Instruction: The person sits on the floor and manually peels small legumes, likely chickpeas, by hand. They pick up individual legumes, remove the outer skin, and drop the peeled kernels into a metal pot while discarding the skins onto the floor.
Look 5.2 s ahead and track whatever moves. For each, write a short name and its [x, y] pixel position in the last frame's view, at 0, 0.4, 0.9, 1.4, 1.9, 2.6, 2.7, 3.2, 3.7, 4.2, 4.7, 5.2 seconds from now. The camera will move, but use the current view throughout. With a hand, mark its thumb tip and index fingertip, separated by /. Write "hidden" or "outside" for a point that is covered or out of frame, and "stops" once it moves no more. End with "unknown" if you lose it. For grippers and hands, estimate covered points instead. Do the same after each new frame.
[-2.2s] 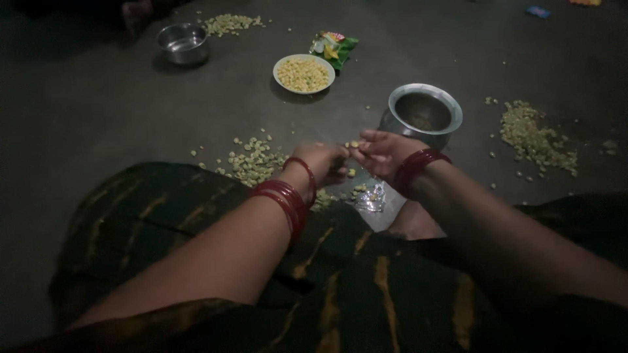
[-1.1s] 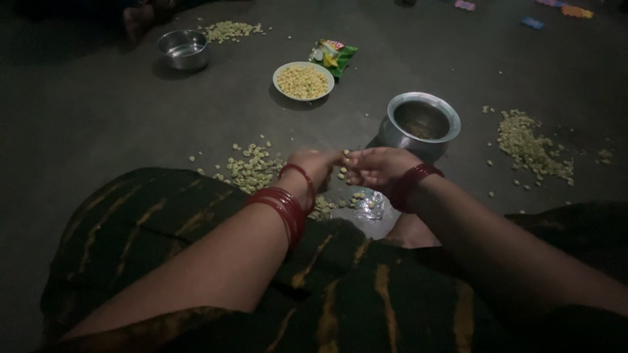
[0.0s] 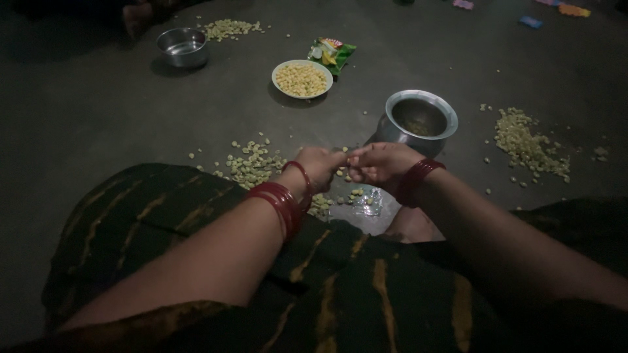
small pale yellow legume: [348, 160] [346, 154] [347, 153] [341, 178] hidden hidden hidden hidden hidden hidden hidden hidden
left hand: [347, 155]/[343, 169] [341, 153]/[339, 164] [343, 156]/[335, 165] [340, 166]/[337, 179] [309, 149]/[318, 163] [339, 218]/[328, 210] [345, 228]/[335, 216] [339, 221]/[336, 217] [343, 161]/[341, 171] [335, 158]/[350, 187] [283, 129]/[317, 152] [333, 184]/[335, 187]
right hand: [353, 158]/[350, 158] [353, 154]/[344, 159] [348, 151]/[346, 162] [343, 177]/[341, 181] [376, 162]/[377, 160] [349, 212]/[356, 208] [364, 197]/[367, 194] [373, 183]/[375, 185] [380, 150]/[365, 156] [358, 170]/[356, 165] [355, 198]/[349, 198] [349, 185]/[353, 189]

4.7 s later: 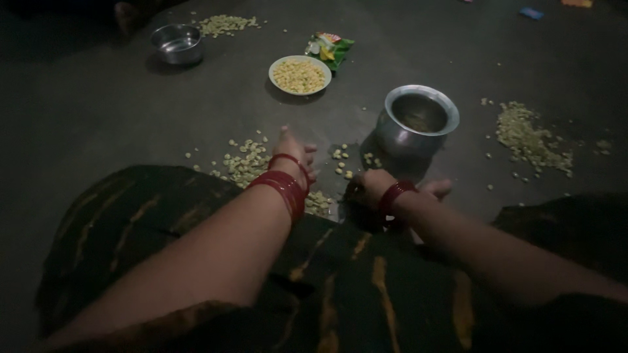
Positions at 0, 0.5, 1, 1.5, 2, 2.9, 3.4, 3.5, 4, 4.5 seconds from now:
left hand: [280, 126]/[315, 149] [331, 181]/[333, 184] [309, 176]/[306, 178] [318, 188]/[314, 188] [317, 198]/[309, 197] [334, 181]/[325, 182] unknown
right hand: [353, 196]/[348, 195] [347, 182]/[351, 186] [356, 180]/[358, 185] [358, 189]/[353, 189] [357, 189]/[351, 188] [359, 178]/[351, 180] [362, 179]/[360, 173] [370, 162]/[362, 166] [352, 165]/[345, 171] [364, 160]/[360, 163]

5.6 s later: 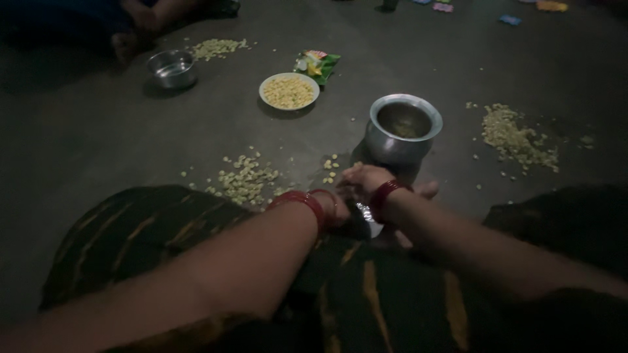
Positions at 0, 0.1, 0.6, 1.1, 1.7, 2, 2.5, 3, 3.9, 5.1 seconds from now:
small pale yellow legume: hidden hidden [344, 169] [344, 176] [350, 177] [339, 171] [309, 135] [315, 139] [326, 146] [326, 148]
right hand: [349, 171]/[343, 171] [344, 177]/[339, 179] [349, 165]/[339, 166] [351, 166]/[347, 169] [354, 177]/[351, 178] [344, 169]/[341, 170] [310, 131]/[304, 134] [283, 114]/[287, 119] [326, 147]/[326, 148] [325, 158]/[324, 155]

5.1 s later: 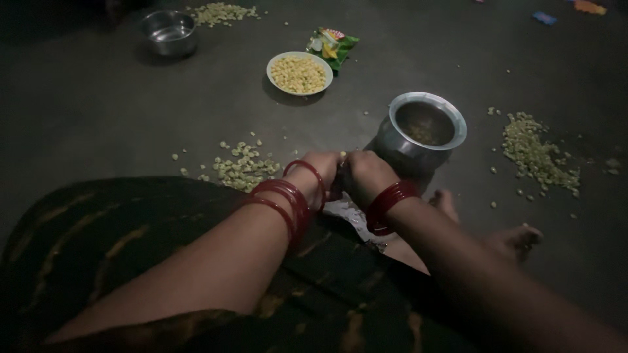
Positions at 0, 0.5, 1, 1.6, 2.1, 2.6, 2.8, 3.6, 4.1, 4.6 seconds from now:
small pale yellow legume: hidden hidden hidden hidden [366, 167] [371, 136] [370, 139] [362, 154] stops
left hand: [339, 157]/[347, 166] [341, 154]/[348, 162] [308, 125]/[313, 132] [326, 138]/[322, 146] [334, 222]/[322, 217] [335, 228]/[325, 222] [336, 209]/[327, 210] [359, 153]/[348, 150] [358, 156]/[355, 159] [357, 155]/[345, 150]
right hand: [341, 167]/[340, 162] [343, 170]/[351, 166] [350, 191]/[352, 188] [376, 190]/[377, 182] [375, 161]/[369, 160] [376, 140]/[371, 131] [377, 144]/[370, 135] [368, 153]/[359, 146] [373, 159]/[366, 155] [371, 158]/[366, 155]

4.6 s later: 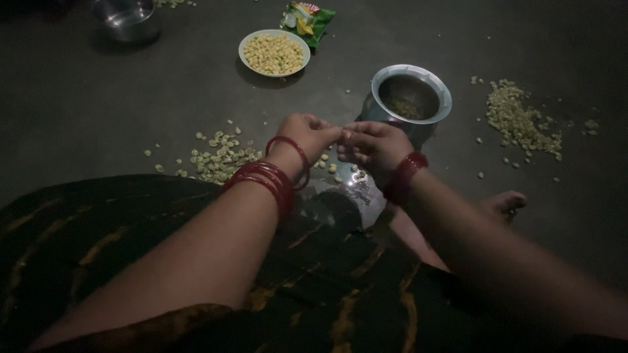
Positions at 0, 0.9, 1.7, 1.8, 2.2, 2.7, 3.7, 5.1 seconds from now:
left hand: [340, 133]/[327, 129] [310, 142]/[317, 152] [322, 135]/[335, 142] [318, 135]/[330, 141] [315, 140]/[314, 154] [318, 138]/[320, 151] [336, 149]/[333, 150] [344, 145]/[340, 157]
right hand: [354, 135]/[349, 133] [341, 148]/[342, 151] [323, 153]/[321, 152] [324, 149]/[322, 148] [365, 172]/[372, 171] [371, 166]/[369, 164] [350, 153]/[346, 146] [348, 147]/[346, 154]

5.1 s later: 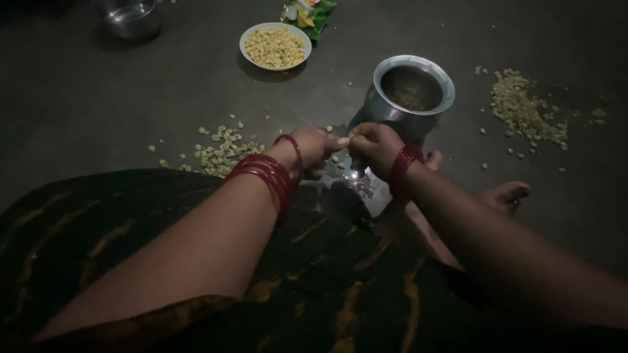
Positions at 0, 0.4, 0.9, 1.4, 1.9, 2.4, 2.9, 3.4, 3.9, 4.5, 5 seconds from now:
small pale yellow legume: [348, 139] [348, 132] [351, 136] [359, 129] [355, 126] [349, 128] hidden hidden hidden hidden hidden
left hand: [346, 138]/[342, 149] [344, 128]/[340, 136] [347, 135]/[342, 140] [353, 131]/[354, 128] [348, 118]/[346, 125] [357, 134]/[355, 127] [357, 136]/[359, 130] [310, 133]/[304, 146] [327, 136]/[328, 140] [341, 113]/[339, 117] [347, 118]/[344, 122]
right hand: [350, 139]/[348, 146] [355, 131]/[351, 133] [355, 134]/[353, 140] [364, 129]/[362, 133] [359, 122]/[360, 130] [367, 118]/[351, 124] [358, 130]/[343, 130] [353, 183]/[356, 177] [348, 175]/[351, 172] [361, 117]/[351, 116] [361, 114]/[352, 109]

